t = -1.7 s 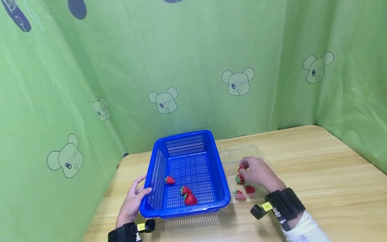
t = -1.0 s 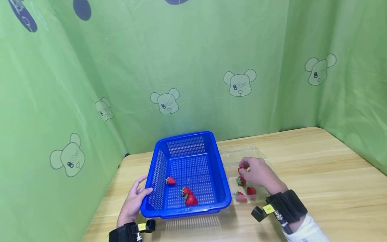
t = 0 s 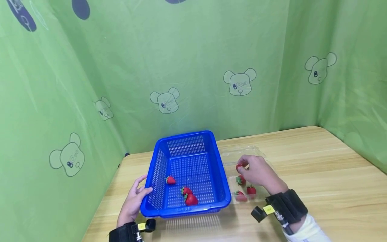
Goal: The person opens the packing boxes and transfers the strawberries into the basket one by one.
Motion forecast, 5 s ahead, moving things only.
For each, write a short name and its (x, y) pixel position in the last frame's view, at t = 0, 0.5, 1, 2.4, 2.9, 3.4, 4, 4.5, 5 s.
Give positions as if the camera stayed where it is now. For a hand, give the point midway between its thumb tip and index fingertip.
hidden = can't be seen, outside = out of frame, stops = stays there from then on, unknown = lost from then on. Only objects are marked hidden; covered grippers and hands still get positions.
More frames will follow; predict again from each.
red strawberry: (240, 167) (239, 167) (238, 166) (234, 167) (232, 167) (231, 168) (229, 170) (228, 170) (224, 171)
right hand: (246, 167) (246, 166) (245, 165) (240, 167) (239, 168) (237, 168) (236, 169) (234, 169) (231, 171)

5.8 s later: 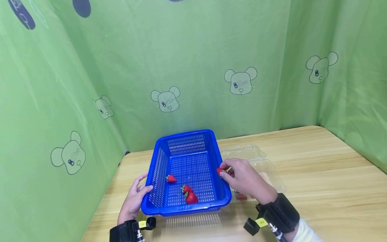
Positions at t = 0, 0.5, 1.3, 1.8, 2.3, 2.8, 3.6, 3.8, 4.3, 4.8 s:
red strawberry: (221, 171) (220, 172) (218, 173) (174, 172) stops
right hand: (228, 171) (227, 172) (229, 170) (232, 168) (237, 166) (244, 171) (254, 184) (254, 185) (256, 186) (253, 182)

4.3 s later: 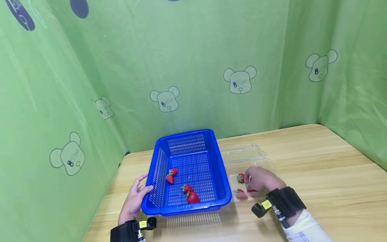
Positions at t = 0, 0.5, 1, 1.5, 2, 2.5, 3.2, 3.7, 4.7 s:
red strawberry: (252, 190) (248, 187) (247, 186) (245, 184) (244, 182) (243, 180) (242, 178) (242, 177) (240, 173)
right hand: (256, 185) (253, 181) (252, 180) (251, 179) (249, 178) (249, 175) (248, 172) (248, 171) (246, 168)

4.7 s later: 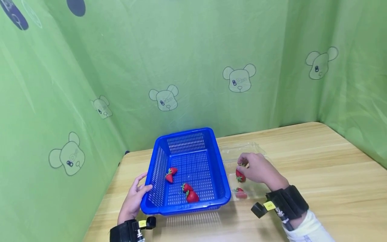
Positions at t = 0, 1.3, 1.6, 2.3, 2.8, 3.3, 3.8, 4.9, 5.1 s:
red strawberry: (239, 172) (237, 170) (236, 170) (234, 171) (232, 172) (230, 172) (228, 172) (221, 175) (220, 175)
right hand: (246, 167) (244, 165) (243, 165) (240, 167) (238, 167) (236, 167) (234, 168) (229, 170) (228, 170)

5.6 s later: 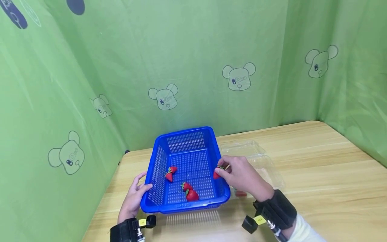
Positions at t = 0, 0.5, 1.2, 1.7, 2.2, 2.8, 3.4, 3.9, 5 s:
red strawberry: (218, 173) (216, 173) (200, 198) stops
red strawberry: (241, 193) (241, 193) (241, 193) (241, 193) (241, 193) (241, 193) (241, 193) (239, 190) (236, 179)
right hand: (225, 169) (224, 169) (225, 168) (239, 170) (243, 180) (243, 184) (242, 186) (244, 187) (239, 175)

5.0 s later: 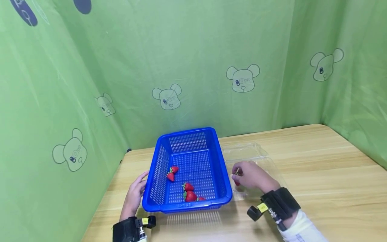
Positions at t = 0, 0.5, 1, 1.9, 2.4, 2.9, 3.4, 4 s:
red strawberry: (238, 181) (238, 177) (236, 174) (235, 170) (234, 169) (232, 170) (230, 170) (228, 170)
right hand: (241, 177) (241, 172) (240, 170) (239, 166) (238, 164) (237, 165) (235, 166) (234, 167)

